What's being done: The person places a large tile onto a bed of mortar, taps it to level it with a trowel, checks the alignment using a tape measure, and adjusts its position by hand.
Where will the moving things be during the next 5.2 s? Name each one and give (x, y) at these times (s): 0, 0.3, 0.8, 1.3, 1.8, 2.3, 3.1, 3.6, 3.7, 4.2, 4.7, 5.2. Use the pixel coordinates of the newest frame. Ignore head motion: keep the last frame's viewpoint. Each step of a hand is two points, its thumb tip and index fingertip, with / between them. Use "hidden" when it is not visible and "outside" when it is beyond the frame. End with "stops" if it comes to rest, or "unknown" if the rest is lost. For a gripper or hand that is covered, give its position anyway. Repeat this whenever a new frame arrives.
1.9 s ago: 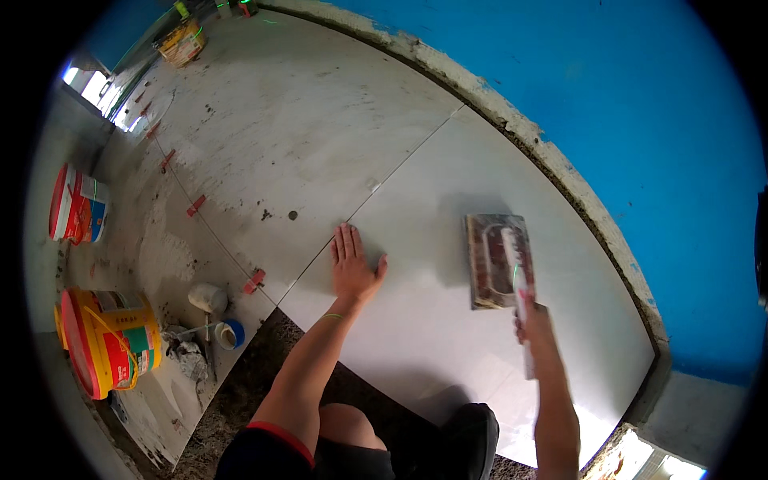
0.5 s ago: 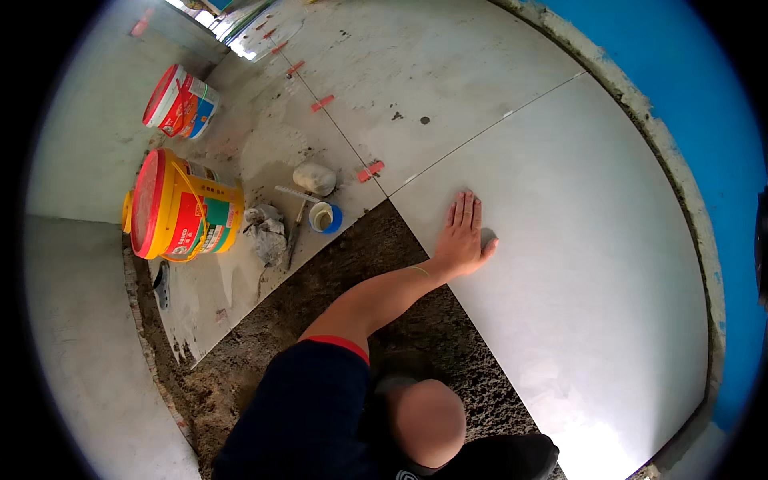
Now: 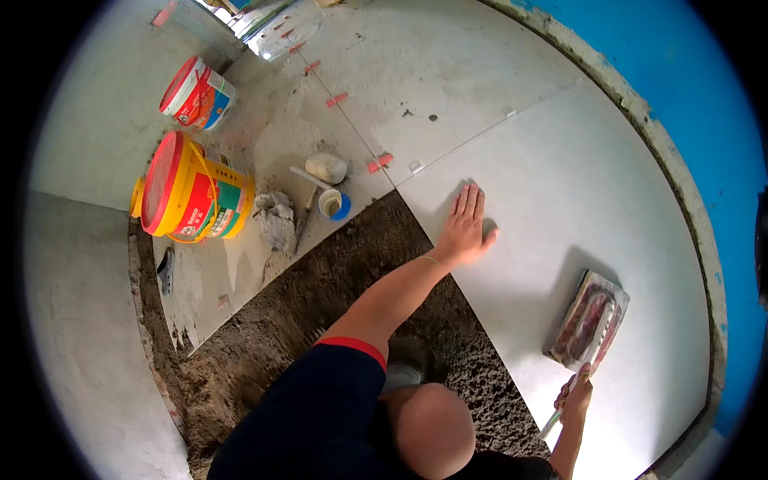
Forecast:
rectangular tile-tapping trowel with white handle: (588, 324) (604, 363) (654, 457) (614, 350) (615, 427) outside (664, 442) (692, 413) (706, 427) (697, 408) (705, 347) (695, 306)
left hand: (495, 229)/(479, 193) (498, 262)/(485, 227) (492, 262)/(480, 226) (491, 247)/(483, 211) (566, 280)/(579, 246) (607, 316)/(607, 289) (618, 315)/(616, 290) (622, 325)/(628, 299) (623, 327)/(629, 301) (623, 333)/(631, 306) unknown
right hand: (591, 366)/(573, 384) (608, 411)/(587, 424) (599, 439)/(578, 445) (616, 402)/(593, 416) (604, 447)/(583, 450) outside (655, 467)/(640, 471) (689, 430)/(676, 435) (697, 449)/(684, 452) (690, 433)/(678, 437) (699, 372)/(682, 386) (691, 328)/(675, 341)

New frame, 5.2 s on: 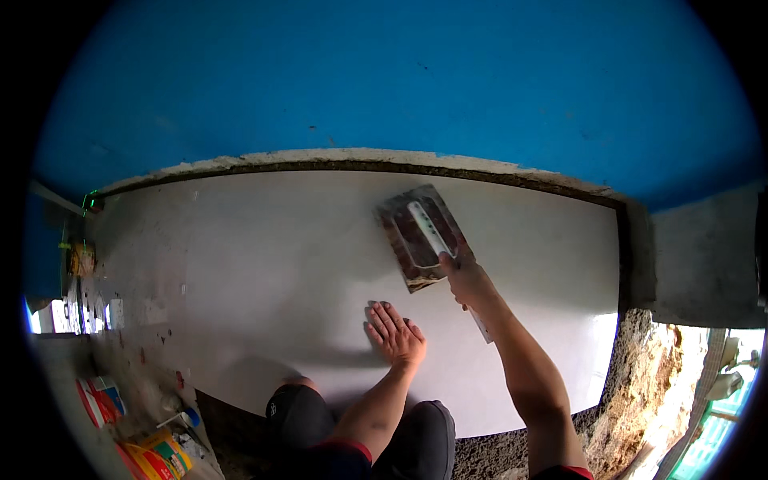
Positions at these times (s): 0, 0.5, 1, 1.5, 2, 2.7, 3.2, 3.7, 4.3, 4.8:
rectangular tile-tapping trowel with white handle: (425, 238) (406, 239) (499, 270) (570, 281) (566, 316) (540, 374) (531, 389) stops
blue cup-shaped measuring gauge with ruler: (188, 418) (188, 418) (188, 418) (188, 418) (188, 418) (188, 418) (203, 411) (521, 366) (617, 235) (615, 235)
left hand: (411, 324)/(384, 305) (409, 324)/(382, 307) (402, 321)/(377, 303) (403, 317)/(381, 299) (403, 316)/(380, 299) (218, 402)/(212, 401) (207, 412)/(203, 410) (495, 377)/(497, 350) (500, 331)/(495, 299) (499, 329)/(496, 296)
right hand: (448, 256)/(453, 275) (430, 261)/(439, 276) (524, 292)/(520, 313) (588, 294)/(574, 314) (577, 340)/(563, 356) (504, 383)/(499, 389) (481, 418)/(490, 411) (499, 370)/(529, 347) (606, 234)/(627, 240) (603, 234)/(632, 240)

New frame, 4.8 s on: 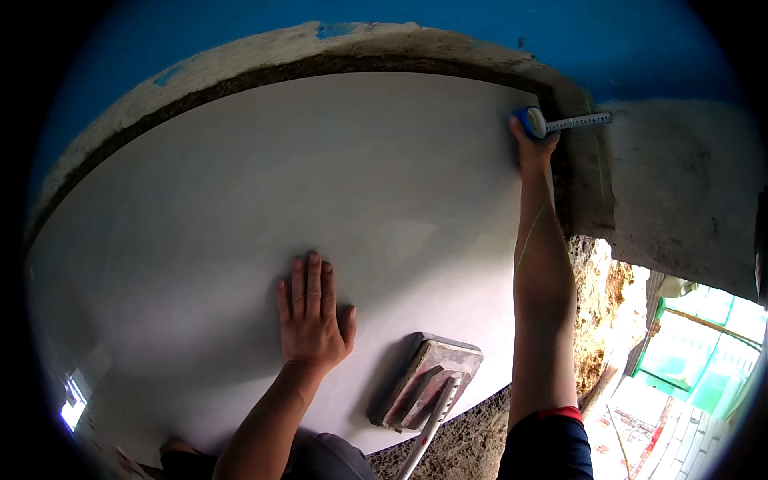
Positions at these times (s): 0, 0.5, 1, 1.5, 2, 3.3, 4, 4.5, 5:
rectangular tile-tapping trowel with white handle: (431, 386) (431, 386) (431, 386) (431, 386) (431, 386) (431, 386) (416, 378) hidden (161, 356)
blue cup-shaped measuring gauge with ruler: (532, 122) (538, 311) (529, 352) (548, 385) (308, 450) outside stops
left hand: (348, 312)/(323, 265) (339, 296)/(319, 251) (326, 268)/(314, 236) (324, 394)/(308, 371) (276, 456)/(281, 436) outside (134, 431)/(123, 432) (111, 405)/(100, 408) (110, 409)/(100, 411)
right hand: (511, 121)/(559, 130) (526, 313)/(552, 301) (518, 356)/(540, 345) (536, 349)/(542, 336) outside/(302, 465) (339, 438)/(343, 417) (417, 418)/(429, 395) outside (203, 412)/(228, 428)

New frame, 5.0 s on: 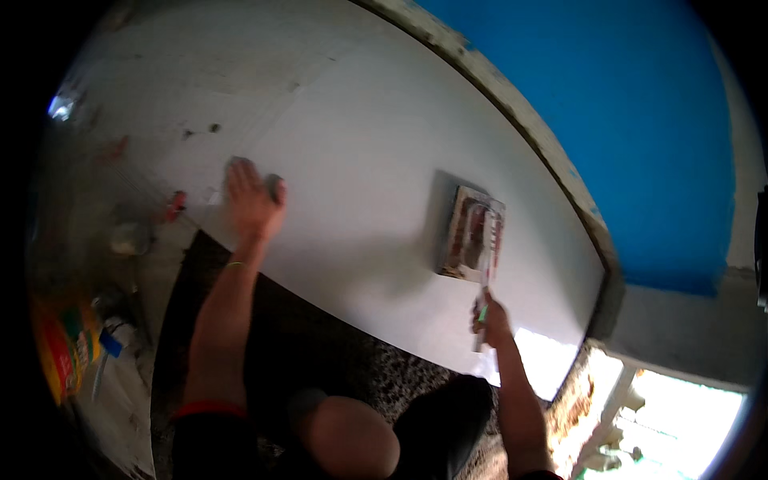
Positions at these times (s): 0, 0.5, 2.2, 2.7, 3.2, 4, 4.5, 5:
rectangular tile-tapping trowel with white handle: (475, 236) (570, 233) (404, 145) (550, 248) (515, 296) (487, 236) (445, 282) (395, 256)
left hand: (279, 182)/(245, 162) (282, 187)/(248, 167) (304, 170)/(277, 139) (311, 159)/(284, 133) (310, 158)/(283, 133) (285, 246)/(243, 222) (277, 252)/(220, 217) (276, 257)/(224, 221)
right hand: (494, 283)/(483, 305) (541, 301)/(527, 311) (425, 173)/(425, 199) (563, 281)/(548, 294) (501, 329)/(493, 340) (455, 281)/(453, 299) (466, 313)/(466, 331) (424, 290)/(434, 297)

